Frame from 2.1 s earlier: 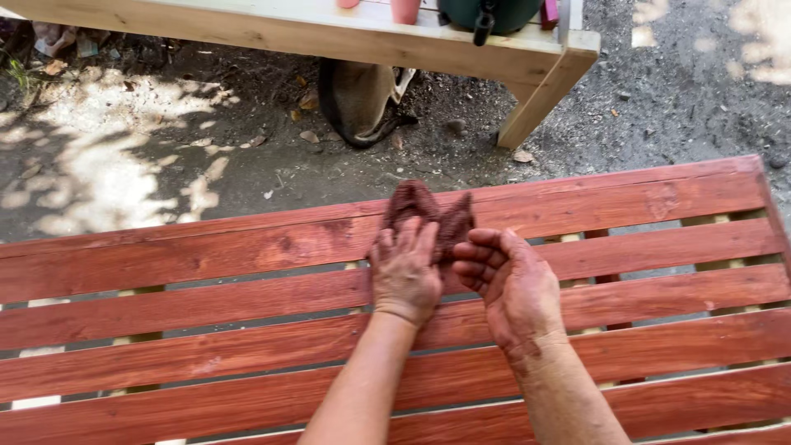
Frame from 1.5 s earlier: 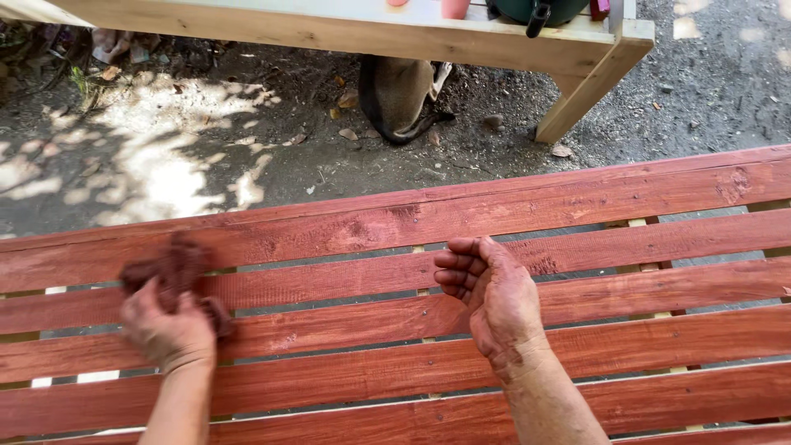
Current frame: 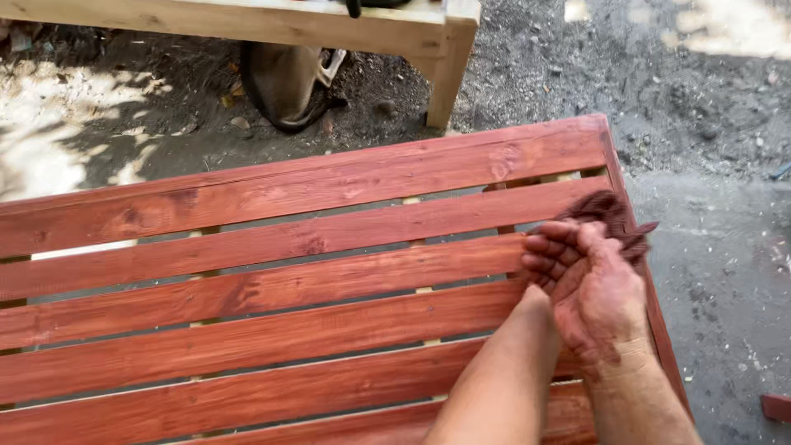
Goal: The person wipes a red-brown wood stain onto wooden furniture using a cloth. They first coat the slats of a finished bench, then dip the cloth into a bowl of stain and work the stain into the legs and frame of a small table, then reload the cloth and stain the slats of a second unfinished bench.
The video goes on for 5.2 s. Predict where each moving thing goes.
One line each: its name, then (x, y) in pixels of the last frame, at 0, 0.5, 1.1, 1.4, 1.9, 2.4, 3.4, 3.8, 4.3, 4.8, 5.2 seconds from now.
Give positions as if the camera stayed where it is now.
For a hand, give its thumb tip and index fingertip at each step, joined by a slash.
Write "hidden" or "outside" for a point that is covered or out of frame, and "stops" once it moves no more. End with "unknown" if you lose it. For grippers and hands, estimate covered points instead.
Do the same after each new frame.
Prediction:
red-brown stained cloth: (603, 225) (445, 217) (169, 276) (129, 289) (30, 310) outside outside outside (128, 323) (251, 297) (359, 282)
left hand: (547, 269)/(549, 260) (406, 241)/(397, 237) (208, 272)/(222, 265) (168, 300)/(178, 275) (20, 330)/(43, 308) outside outside outside (144, 380)/(157, 359) (278, 378)/(287, 338) (369, 351)/(379, 326)
right hand: (594, 226)/(554, 232) (390, 215)/(359, 226) (137, 233)/(118, 250) (36, 227)/(21, 246) outside outside outside outside (47, 280)/(28, 281) (220, 313)/(196, 303) (372, 332)/(340, 317)

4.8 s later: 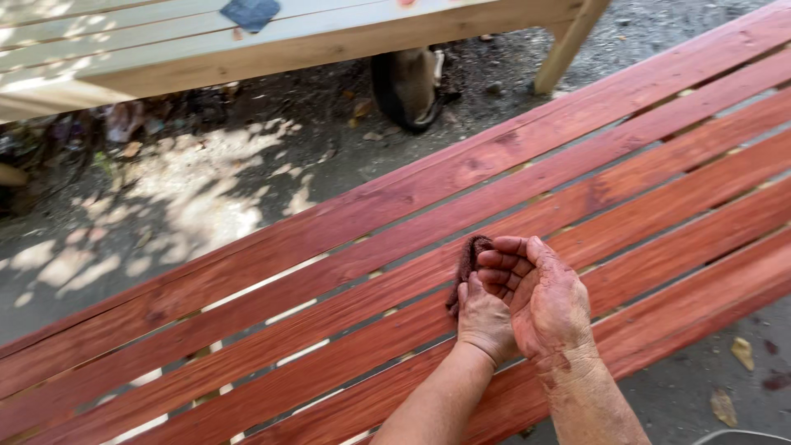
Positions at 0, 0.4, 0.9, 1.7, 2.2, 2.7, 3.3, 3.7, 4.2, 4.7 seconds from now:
red-brown stained cloth: (470, 266) (564, 224) (645, 197) (745, 139) (748, 203) (641, 238) (397, 358) (425, 331) outside outside
left hand: (536, 320)/(517, 292) (605, 275)/(598, 255) (646, 200)/(675, 209) outside outside (664, 259)/(660, 257) (438, 326)/(422, 324) (398, 300)/(387, 314) outside outside
right hand: (540, 241)/(505, 245) (672, 220)/(630, 221) (774, 163)/(725, 164) outside outside (786, 85)/(740, 101) (607, 92)/(568, 123) (500, 64)/(469, 102) (219, 231)/(209, 291) outside

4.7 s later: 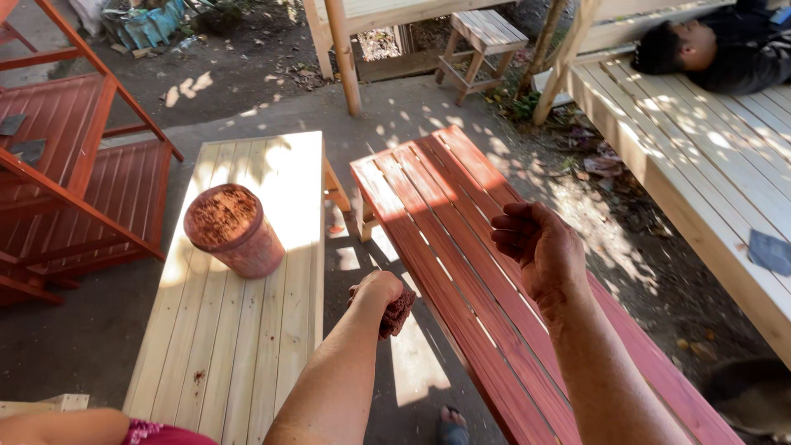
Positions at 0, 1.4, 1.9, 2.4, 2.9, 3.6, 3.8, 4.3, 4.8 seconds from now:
red-brown stained cloth: (392, 311) (304, 164) (281, 147) (312, 109) (237, 159) (242, 260) (240, 254) (252, 229) (271, 194)
red-stained plastic tub: (235, 231) (235, 231) (235, 231) (235, 231) (235, 231) (232, 273) (237, 277) (250, 239) (262, 184)
left hand: (396, 287)/(389, 290) (308, 147)/(310, 152) (286, 134)/(289, 134) (330, 95)/(334, 97) (237, 137)/(247, 136) (202, 274)/(183, 283) (212, 278)/(214, 288) (215, 259)/(217, 262) (243, 205)/(244, 205)
right hand: (540, 206)/(513, 211) (324, 62)/(307, 74) (319, 38)/(303, 51) (354, 38)/(340, 53) (236, 145)/(240, 156) (226, 258)/(224, 255) (223, 248)/(219, 251) (238, 223)/(247, 220) (272, 188)/(270, 184)

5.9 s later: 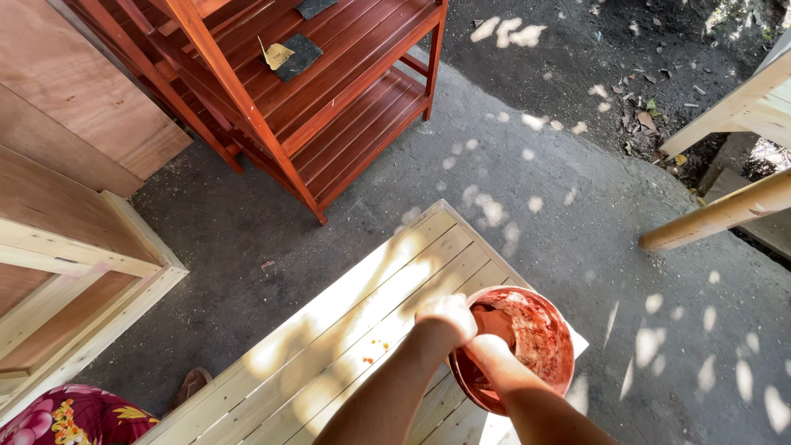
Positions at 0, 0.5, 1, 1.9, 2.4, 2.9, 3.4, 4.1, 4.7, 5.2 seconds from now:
red-brown stained cloth: hidden hidden hidden (519, 333) (510, 317) (509, 323) (509, 335) (503, 334) (496, 337) (496, 329)
left hand: (464, 321)/(461, 311) (467, 315)/(469, 308) (466, 319)/(468, 311) (484, 310)/(510, 293) (484, 312)/(495, 292) (500, 324)/(511, 295) (526, 296)/(499, 276) (492, 290)/(493, 286) (491, 297)/(500, 302) (495, 301)/(489, 300)
right hand: (465, 332)/(469, 328) (463, 366)/(462, 363) (471, 339)/(472, 332) (529, 332)/(512, 322) (526, 320)/(529, 302) (524, 293)/(488, 293) (529, 296)/(502, 297) (525, 295)/(505, 295) (518, 311)/(507, 304) (516, 297)/(487, 306)

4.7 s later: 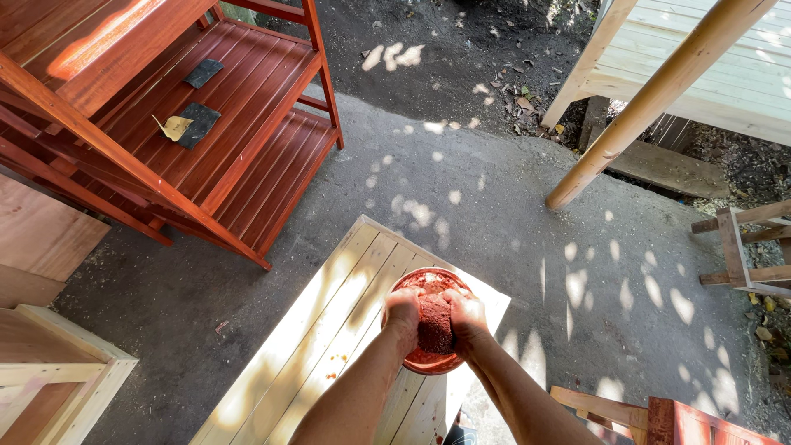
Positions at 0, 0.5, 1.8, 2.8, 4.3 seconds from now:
red-brown stained cloth: (434, 319) (431, 312) (420, 321) (444, 302) (552, 413)
left hand: (420, 286)/(431, 288) (422, 289)/(420, 290) (434, 298)/(453, 304) (432, 283)/(453, 287) (569, 384)/(568, 383)
right hand: (444, 291)/(436, 288) (439, 280)/(421, 296) (410, 304)/(421, 305) (470, 267)/(458, 270) (576, 418)/(565, 409)

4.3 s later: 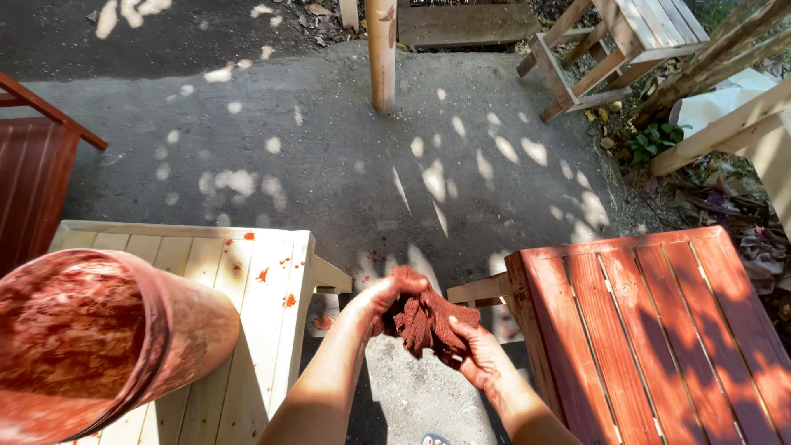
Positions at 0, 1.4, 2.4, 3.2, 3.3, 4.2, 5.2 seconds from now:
red-brown stained cloth: (426, 321) (465, 316) (459, 324) (459, 320) (449, 320) (451, 299) (457, 299)
left hand: (424, 284)/(428, 284) (469, 332)/(468, 307) (459, 315)/(455, 311) (454, 312)/(455, 313) (444, 313)/(443, 317) (430, 300)/(439, 301) (443, 290)/(453, 286)
right hand: (452, 313)/(444, 309) (512, 287)/(509, 276) (525, 282)/(528, 277) (536, 279)/(545, 286) (518, 279)/(525, 284) (498, 281)/(498, 267) (520, 267)/(541, 255)

